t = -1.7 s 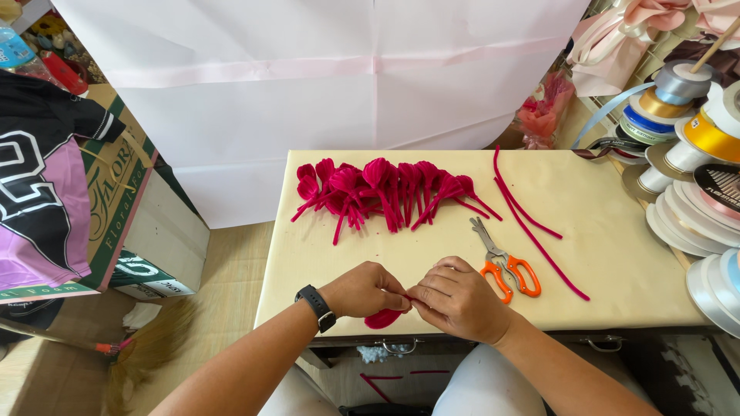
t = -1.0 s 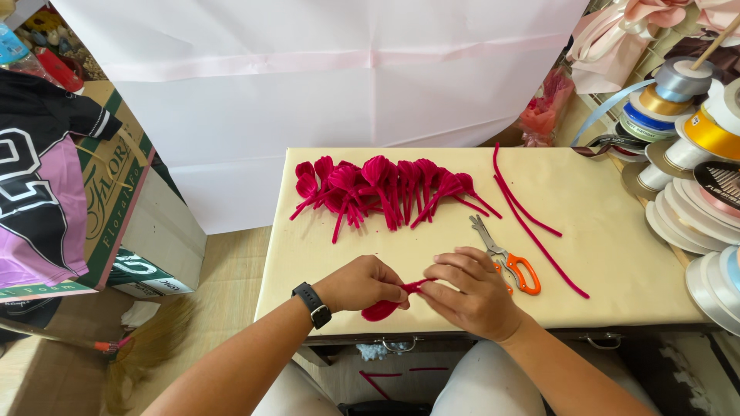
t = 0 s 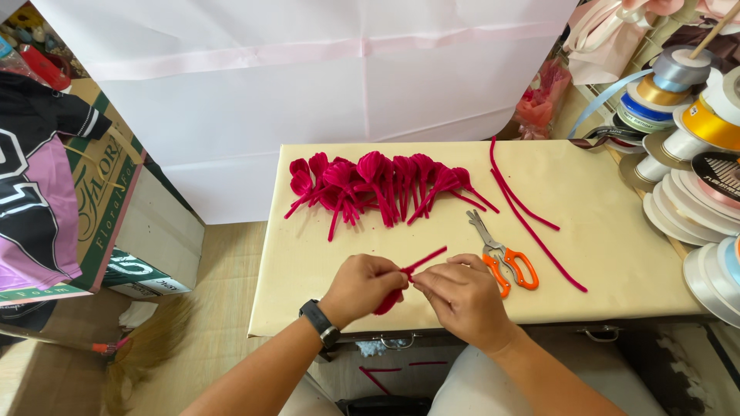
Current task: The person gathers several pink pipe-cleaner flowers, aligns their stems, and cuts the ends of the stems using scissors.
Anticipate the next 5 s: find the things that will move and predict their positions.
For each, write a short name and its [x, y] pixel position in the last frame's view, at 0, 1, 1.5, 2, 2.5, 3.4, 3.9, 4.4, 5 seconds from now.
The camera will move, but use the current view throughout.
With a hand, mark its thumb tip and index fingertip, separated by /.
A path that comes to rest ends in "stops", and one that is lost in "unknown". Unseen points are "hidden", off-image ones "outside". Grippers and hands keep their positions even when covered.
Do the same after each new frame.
pink pipe-cleaner petal with stem: [400, 284] [410, 298] [394, 297] [401, 302] [408, 309] [399, 268] [399, 265] [395, 269] [401, 262]
left hand: [403, 277]/[406, 291] [398, 299]/[395, 307] [400, 296]/[391, 311] [397, 303]/[396, 310] [400, 307]/[398, 317] [398, 256]/[398, 250] [380, 236]/[399, 254] [368, 233]/[410, 256] [405, 257]/[398, 256]
right hand: [418, 281]/[414, 277] [413, 298]/[415, 307] [408, 299]/[409, 290] [409, 307]/[414, 303] [414, 314]/[414, 318] [397, 277]/[393, 298] [405, 274]/[397, 290] [403, 276]/[397, 296] [399, 276]/[393, 297]

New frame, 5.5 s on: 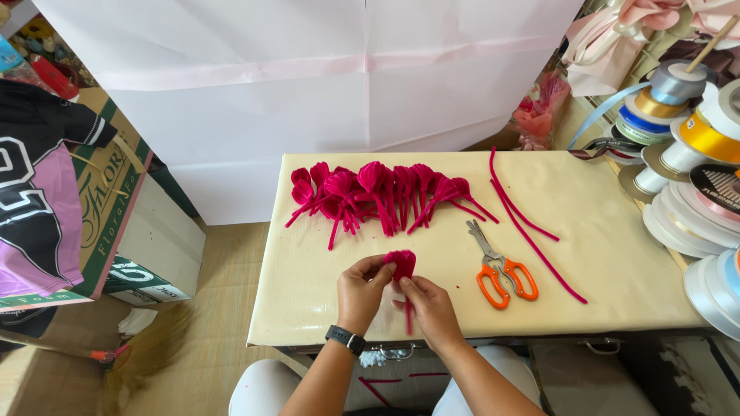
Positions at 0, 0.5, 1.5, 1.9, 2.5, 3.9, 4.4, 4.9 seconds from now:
pink pipe-cleaner petal with stem: [402, 272] [402, 277] [403, 283] [404, 279] [396, 275] [383, 274] stops
right hand: [404, 280]/[394, 283] [406, 271]/[400, 270] [408, 277]/[405, 281] [403, 281]/[406, 272] [398, 283]/[403, 266] [394, 290]/[393, 304] [395, 293]/[395, 293] [396, 292]/[397, 297]

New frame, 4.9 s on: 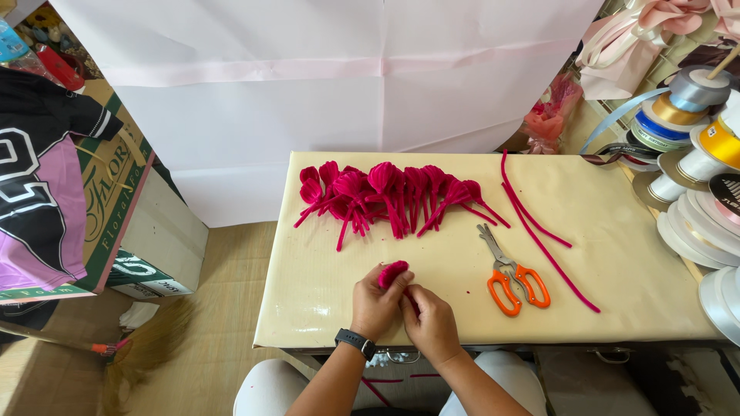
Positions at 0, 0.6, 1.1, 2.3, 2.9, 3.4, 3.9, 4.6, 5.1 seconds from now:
pink pipe-cleaner petal with stem: [392, 275] [390, 275] [384, 272] [434, 252] stops
bunch of pink pipe cleaners: [534, 230] [534, 230] [534, 230] [534, 230] [522, 218] [516, 196] [433, 275] [413, 292] [407, 291]
left hand: [409, 274]/[408, 269] [401, 273]/[415, 277] [394, 270]/[410, 267] [400, 272]/[397, 250] [408, 278]/[409, 263] [409, 276]/[408, 262] [394, 267]/[397, 251] [391, 266]/[397, 259] [391, 265]/[398, 265]
right hand: [405, 296]/[405, 301] [396, 293]/[394, 317] [392, 288]/[389, 310] [439, 258]/[448, 253] [521, 230]/[531, 228] [513, 196]/[526, 201] [445, 286]/[450, 288] [420, 298]/[422, 299] [405, 289]/[401, 286]

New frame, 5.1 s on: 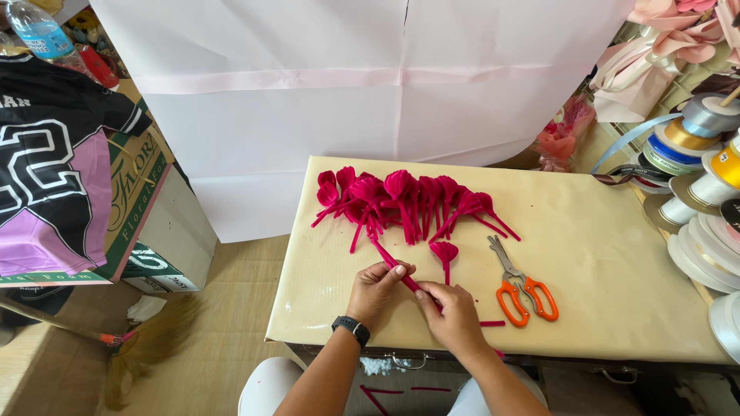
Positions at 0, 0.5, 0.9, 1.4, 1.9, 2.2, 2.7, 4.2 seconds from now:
bunch of pink pipe cleaners: [421, 292] [420, 293] [414, 291] [433, 288] [422, 271] [412, 275] [409, 271] [401, 269]
orange-handled scissors: [516, 278] [516, 278] [516, 278] [516, 278] [516, 278] [516, 278] [516, 278] [499, 319]
left hand: [404, 268]/[411, 268] [373, 268]/[346, 249] [387, 285]/[385, 285] [387, 286]/[381, 286] [387, 285]/[381, 287] [391, 283]/[381, 283] [402, 271]/[403, 277] [406, 265]/[408, 272]
right hand: [417, 292]/[413, 289] [415, 292]/[414, 294] [415, 291]/[410, 283] [469, 293]/[462, 289] [427, 284]/[420, 278] [413, 273]/[415, 270] [417, 268]/[415, 267] [520, 321]/[489, 345]

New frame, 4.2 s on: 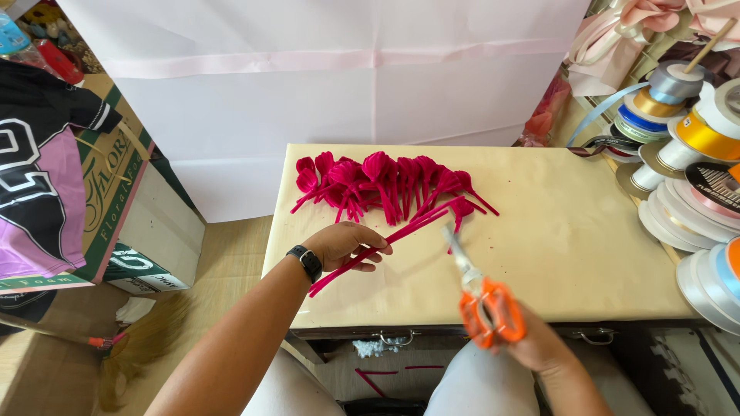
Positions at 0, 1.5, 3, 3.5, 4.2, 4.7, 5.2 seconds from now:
bunch of pink pipe cleaners: [379, 246] [409, 231] [398, 233] [387, 267] [387, 267] [381, 265] [430, 251]
orange-handled scissors: [476, 289] [518, 274] [511, 270] stops
left hand: [386, 244]/[388, 251] [437, 242]/[445, 244] [400, 238]/[402, 241] [342, 220]/[361, 237] [347, 211]/[376, 224] [322, 214]/[353, 224] [384, 226]/[402, 223]
right hand: [495, 289]/[468, 315] [507, 294]/[530, 306] [480, 271]/[484, 263] [396, 280]/[402, 290] [388, 272]/[384, 284] [391, 276]/[386, 289] [395, 286]/[382, 282]

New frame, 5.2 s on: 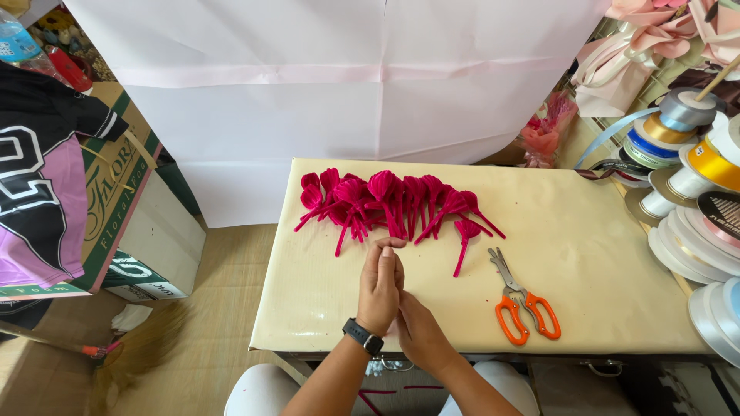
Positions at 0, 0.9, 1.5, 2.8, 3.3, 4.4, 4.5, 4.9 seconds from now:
bunch of pink pipe cleaners: [437, 273] [496, 254] [541, 254] [541, 254] [541, 254] [541, 254] [541, 254] hidden
pink pipe-cleaner petal with stem: [471, 202] [471, 202] [471, 202] [483, 183] stops
pink pipe-cleaner petal with stem: [452, 205] [452, 205] [452, 205] [452, 205] [452, 205] [456, 192] [473, 180] [497, 171]
left hand: [387, 249]/[405, 246] [258, 266]/[249, 235] [284, 237]/[277, 244] [285, 230]/[275, 242] stops
right hand: [396, 310]/[383, 304] [493, 270]/[498, 265] [500, 230]/[502, 222] [486, 202]/[479, 201] [495, 226]/[499, 216] [454, 209]/[468, 193] [476, 200]/[486, 190] [501, 183]/[506, 185]

